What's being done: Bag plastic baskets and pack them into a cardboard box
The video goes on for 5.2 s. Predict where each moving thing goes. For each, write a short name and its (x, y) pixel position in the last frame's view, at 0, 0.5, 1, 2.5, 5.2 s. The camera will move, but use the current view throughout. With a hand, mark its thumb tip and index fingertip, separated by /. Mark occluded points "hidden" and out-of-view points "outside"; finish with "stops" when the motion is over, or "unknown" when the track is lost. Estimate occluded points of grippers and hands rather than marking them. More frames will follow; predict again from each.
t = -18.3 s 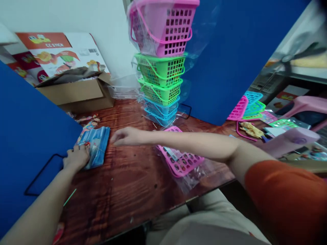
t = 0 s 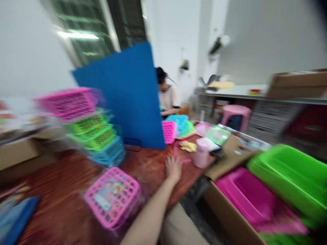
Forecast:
loose pink basket handle: (176, 152) (176, 152) (176, 152) (180, 142) (180, 152)
left hand: (181, 163)/(179, 157) (183, 162)/(179, 156) (182, 160)/(179, 159) (178, 142)/(179, 143) (177, 157)/(176, 163)

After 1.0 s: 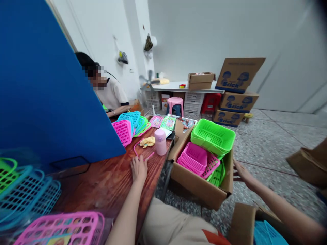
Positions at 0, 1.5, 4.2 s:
loose pink basket handle: (137, 153) (139, 142) (141, 151)
left hand: (146, 159)/(142, 159) (137, 142)/(138, 143) (139, 158)/(140, 164)

